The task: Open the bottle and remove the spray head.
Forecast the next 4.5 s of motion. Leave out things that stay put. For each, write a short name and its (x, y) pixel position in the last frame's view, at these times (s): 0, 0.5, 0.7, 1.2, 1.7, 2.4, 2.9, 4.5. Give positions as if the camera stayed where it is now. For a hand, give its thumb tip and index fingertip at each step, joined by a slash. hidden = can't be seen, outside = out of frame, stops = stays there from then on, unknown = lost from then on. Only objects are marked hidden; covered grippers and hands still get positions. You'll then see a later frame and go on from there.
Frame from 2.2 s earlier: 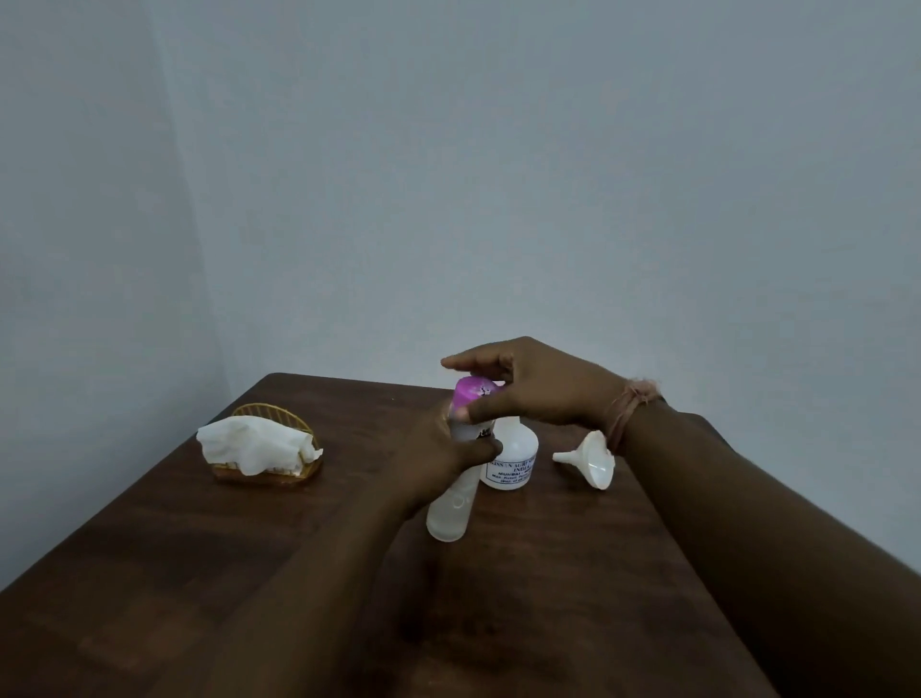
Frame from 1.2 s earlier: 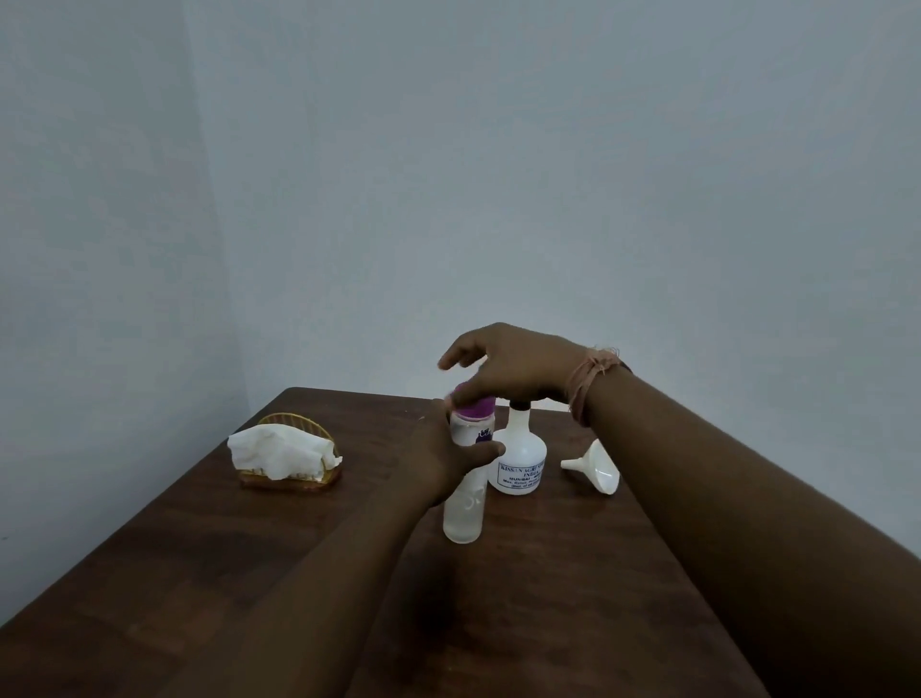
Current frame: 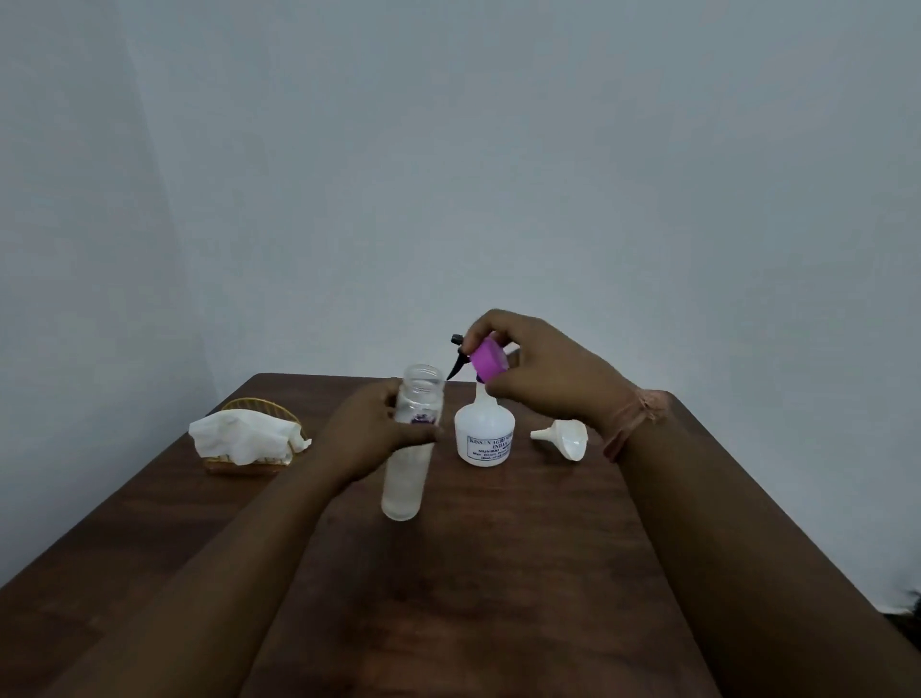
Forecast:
tall clear bottle: (412, 445) (372, 427) stops
purple bottle cap: (488, 358) (556, 486) stops
white spray bottle body: (485, 429) (485, 429) (485, 429) (467, 435) (481, 476) (483, 484) (486, 493) (457, 470)
black spray head with tube: (462, 354) (462, 354) (462, 354) (473, 350) (497, 393) (524, 449) (517, 443) (573, 419)
left hand: (442, 435)/(433, 407) (398, 404)/(378, 383) (402, 411)/(343, 379) (456, 476)/(439, 430) (503, 506)/(480, 437) (509, 524)/(467, 440) (514, 530)/(472, 448) (486, 496)/(435, 434)
right hand: (492, 387)/(470, 353) (540, 498)/(558, 490) (518, 488)/(547, 465) (446, 451)/(484, 417) (478, 430)/(498, 410) (496, 435)/(510, 420) (491, 435)/(505, 425) (555, 407)/(545, 410)

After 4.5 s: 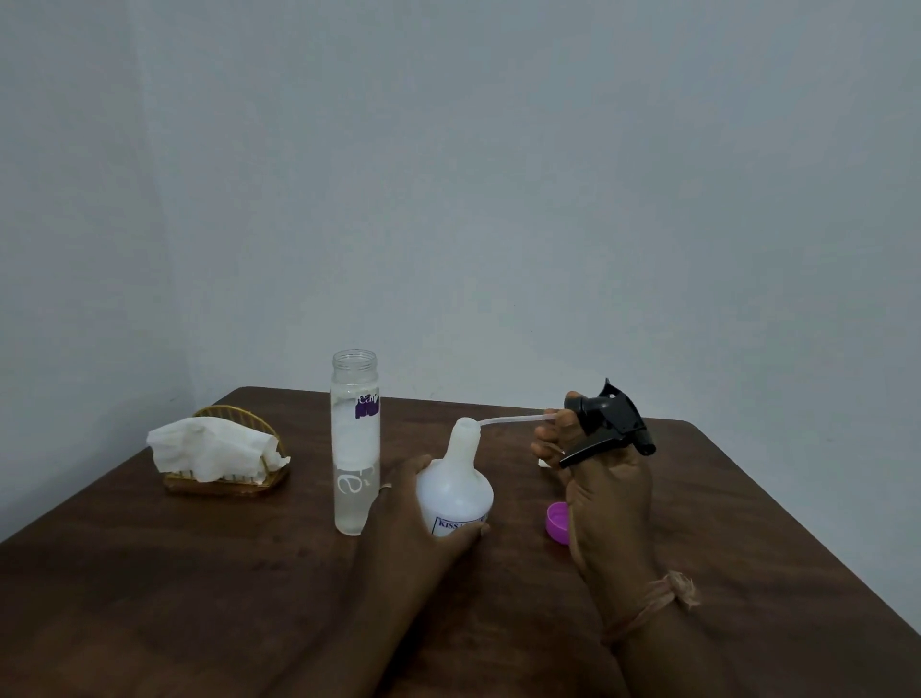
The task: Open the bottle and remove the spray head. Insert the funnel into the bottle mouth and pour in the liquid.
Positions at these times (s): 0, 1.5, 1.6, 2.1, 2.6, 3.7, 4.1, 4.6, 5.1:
black spray head with tube: (607, 423) (514, 483) (502, 481) (522, 517) stops
white plastic funnel: (545, 462) (545, 462) (545, 462) (558, 452) (529, 413) (449, 392) (458, 394) stops
left hand: (488, 528)/(431, 452) (480, 512)/(421, 449) (481, 509)/(420, 447) (481, 500)/(428, 444) (486, 517)/(437, 457) (490, 526)/(453, 470) (493, 525)/(446, 466) (399, 469)/(406, 450) (397, 461)/(328, 429)
right hand: (574, 421)/(562, 424) (530, 460)/(511, 464) (507, 472)/(495, 484) (566, 446)/(552, 441) (558, 425)/(539, 427) (506, 426)/(493, 421) (542, 418)/(537, 398) (543, 501)/(532, 482) (505, 489)/(518, 467)

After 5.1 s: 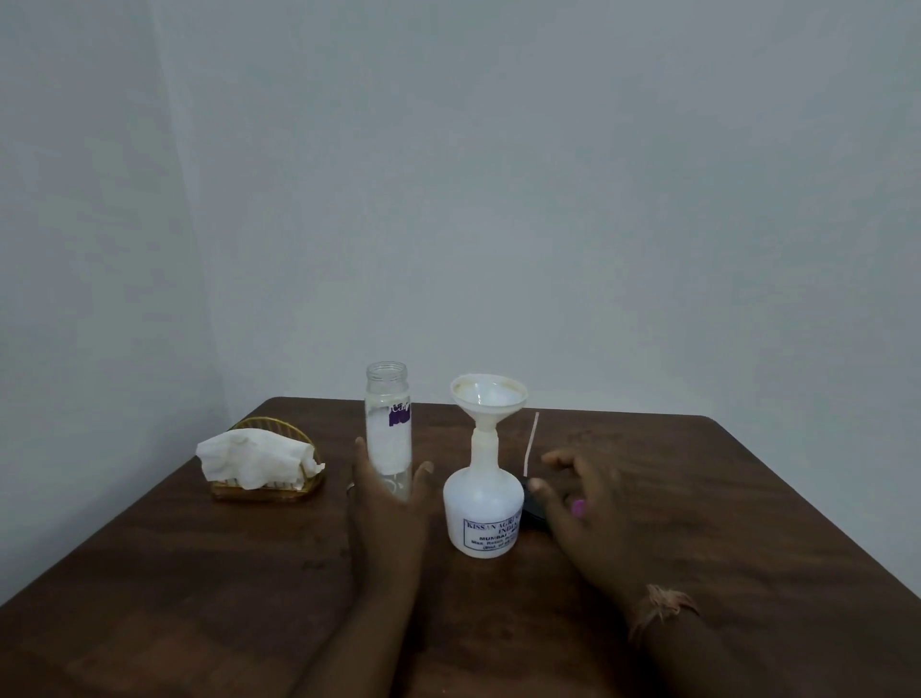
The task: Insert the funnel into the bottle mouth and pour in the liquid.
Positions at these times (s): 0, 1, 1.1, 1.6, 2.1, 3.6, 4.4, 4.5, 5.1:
tall clear bottle: (389, 448) (400, 373) (403, 376) (384, 393) (376, 395) (373, 372) (367, 362) (367, 361) (367, 353)
left hand: (430, 463)/(364, 435) (436, 400)/(395, 342) (435, 407)/(397, 352) (407, 431)/(378, 365) (380, 436)/(384, 365) (355, 388)/(401, 339) (345, 372)/(397, 328) (344, 371)/(397, 326) (344, 362)/(398, 319)
right hand: (532, 487)/(544, 465) (456, 511)/(481, 458) (453, 511)/(479, 464) (452, 518)/(480, 467) (454, 521)/(483, 465) stops

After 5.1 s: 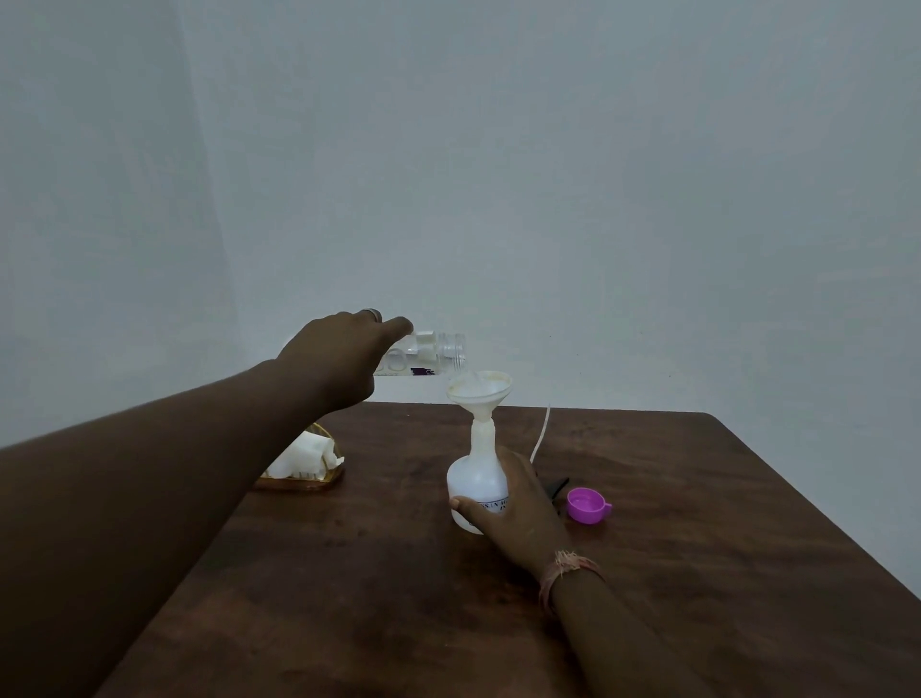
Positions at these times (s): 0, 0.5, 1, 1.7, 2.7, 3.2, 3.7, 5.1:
tall clear bottle: (377, 354) (372, 350) (374, 344) (376, 343) (379, 344) (376, 341) (382, 340) (388, 330)
left hand: (357, 362)/(404, 324) (354, 359)/(399, 322) (354, 354)/(399, 319) (354, 351)/(402, 316) (360, 352)/(407, 317) (357, 348)/(405, 315) (360, 348)/(409, 317) (368, 331)/(416, 307)

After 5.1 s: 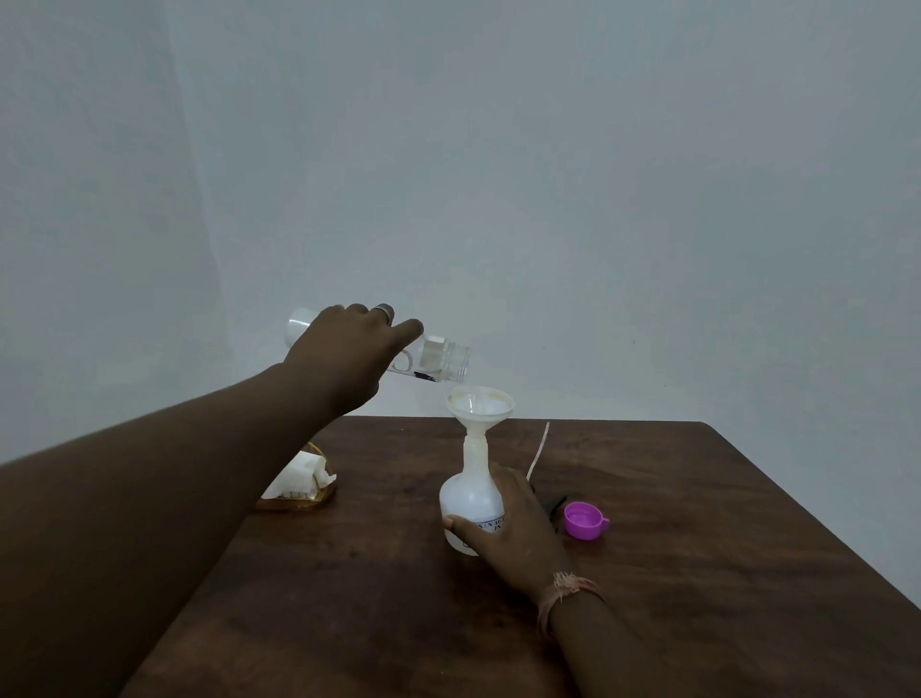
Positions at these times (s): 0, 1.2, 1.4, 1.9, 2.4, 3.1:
tall clear bottle: (380, 347) (406, 324) (416, 323) (417, 338) (391, 379) (400, 452)
left hand: (360, 349)/(408, 323) (394, 332)/(439, 321) (408, 333)/(450, 324) (403, 345)/(450, 333) (389, 402)/(406, 338) (430, 469)/(389, 435)

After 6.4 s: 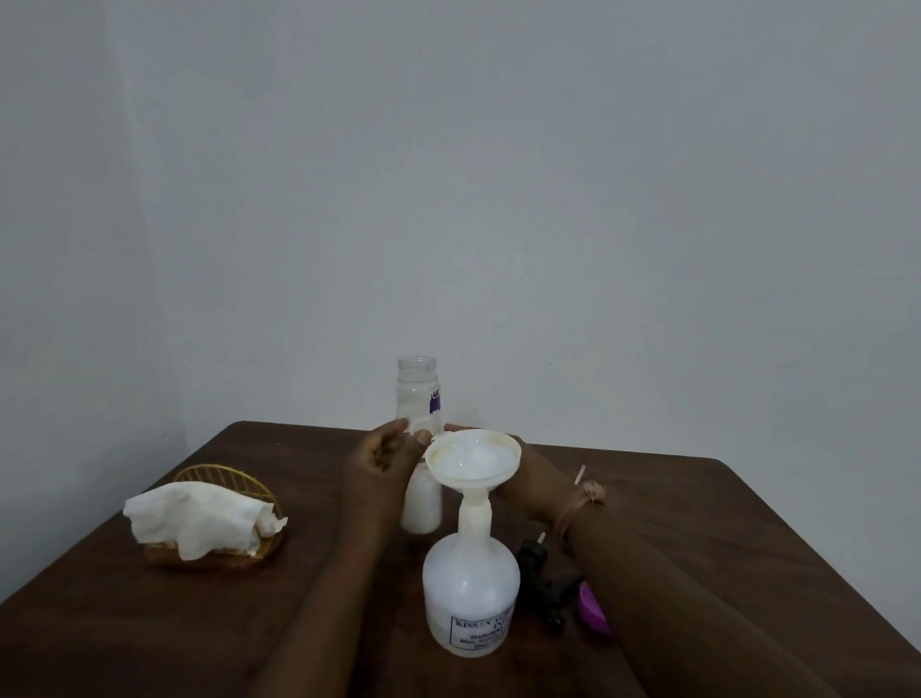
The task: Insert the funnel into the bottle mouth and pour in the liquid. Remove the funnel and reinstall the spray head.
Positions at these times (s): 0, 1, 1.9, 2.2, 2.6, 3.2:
tall clear bottle: (419, 445) (370, 488) stops
white plastic funnel: (473, 463) (473, 463) (505, 434) (564, 437) (670, 500) (638, 507)
left hand: (426, 435)/(411, 425) (399, 538)/(349, 496) (507, 598)/(470, 547) (498, 585)/(468, 527) (485, 571)/(462, 528) (485, 573)/(468, 534)
right hand: (456, 468)/(459, 459) (530, 508)/(572, 435) (533, 460)/(527, 464) (605, 446)/(594, 451) (666, 516)/(661, 521) (634, 529)/(633, 531)

